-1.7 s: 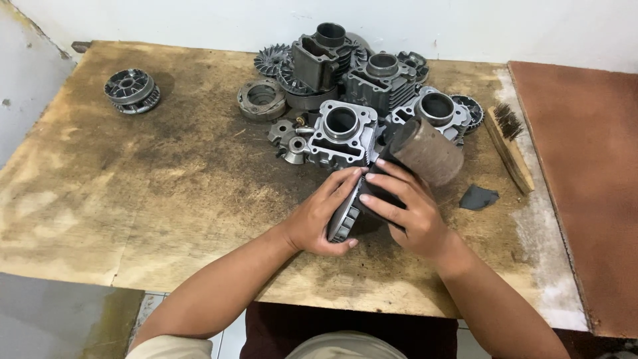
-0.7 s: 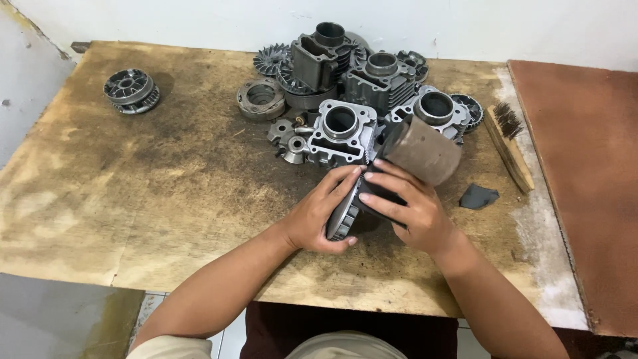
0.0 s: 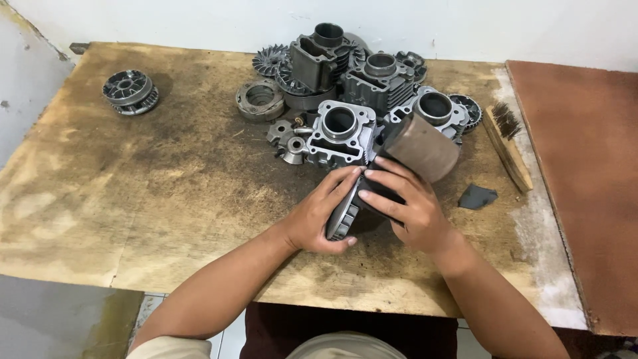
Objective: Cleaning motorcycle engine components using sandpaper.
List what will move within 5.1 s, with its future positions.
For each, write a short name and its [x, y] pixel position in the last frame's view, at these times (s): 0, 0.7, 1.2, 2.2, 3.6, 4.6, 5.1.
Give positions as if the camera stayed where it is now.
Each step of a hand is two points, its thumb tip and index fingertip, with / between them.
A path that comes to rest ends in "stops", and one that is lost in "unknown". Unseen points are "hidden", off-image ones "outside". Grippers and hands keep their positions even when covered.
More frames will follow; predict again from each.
round finned metal variator pulley: [345, 209] [343, 204] [341, 201] [348, 195] [350, 198] [348, 199] [346, 200]
roll of sandpaper: [411, 158] [407, 169] [399, 183] [428, 143] [418, 145] [417, 156] [407, 167]
left hand: [357, 243]/[361, 171] [355, 235]/[359, 166] [357, 230]/[359, 162] [303, 161]/[355, 164] [362, 237]/[364, 165] [354, 227]/[364, 165] [352, 229]/[365, 166]
right hand: [383, 200]/[359, 194] [377, 223]/[351, 210] [371, 227]/[341, 217] [391, 172]/[374, 162] [387, 177]/[367, 172] [385, 210]/[360, 197] [382, 221]/[355, 211]

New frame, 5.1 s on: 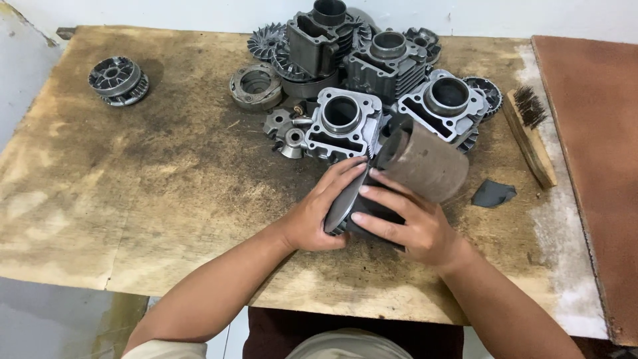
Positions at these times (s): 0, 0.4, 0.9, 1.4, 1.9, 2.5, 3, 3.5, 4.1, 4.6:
round finned metal variator pulley: [345, 202] [346, 202] [350, 203] [344, 205] [342, 206] [339, 206] [340, 206] [340, 203] [337, 197] [331, 189]
roll of sandpaper: [412, 171] [416, 168] [446, 150] [428, 160] [423, 173] [421, 176] [425, 168] [430, 154] [428, 151] [421, 155]
left hand: [352, 233]/[365, 166] [356, 229]/[365, 166] [356, 237]/[364, 168] [359, 236]/[365, 168] [354, 243]/[364, 172] [352, 244]/[363, 173] [347, 245]/[361, 172] [341, 239]/[360, 164] [337, 206]/[353, 185] [324, 203]/[338, 180]
right hand: [382, 232]/[353, 218] [378, 222]/[352, 209] [400, 197]/[375, 187] [380, 217]/[358, 203] [375, 218]/[351, 211] [376, 226]/[347, 213] [374, 223]/[350, 218] [384, 200]/[358, 192] [385, 189]/[356, 188] [377, 191]/[353, 189]

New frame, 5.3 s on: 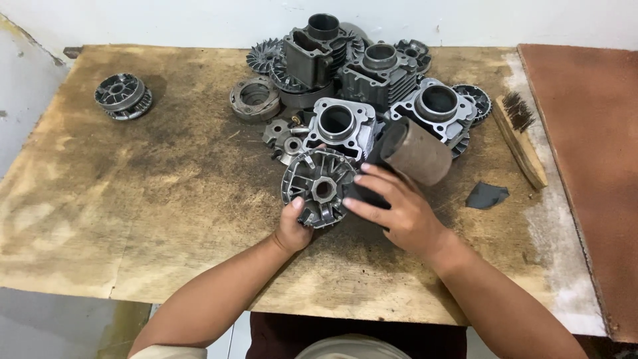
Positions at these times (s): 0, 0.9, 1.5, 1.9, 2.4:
roll of sandpaper: [406, 158] [393, 164] [391, 168] [381, 168] [396, 155]
left hand: [300, 201]/[318, 178] [275, 187]/[297, 157] [271, 182]/[297, 157] [268, 176]/[299, 154] [274, 178]/[308, 160]
right hand: [364, 206]/[344, 202] [361, 219]/[336, 207] [358, 222]/[335, 212] [358, 226]/[332, 213] [367, 201]/[341, 191]

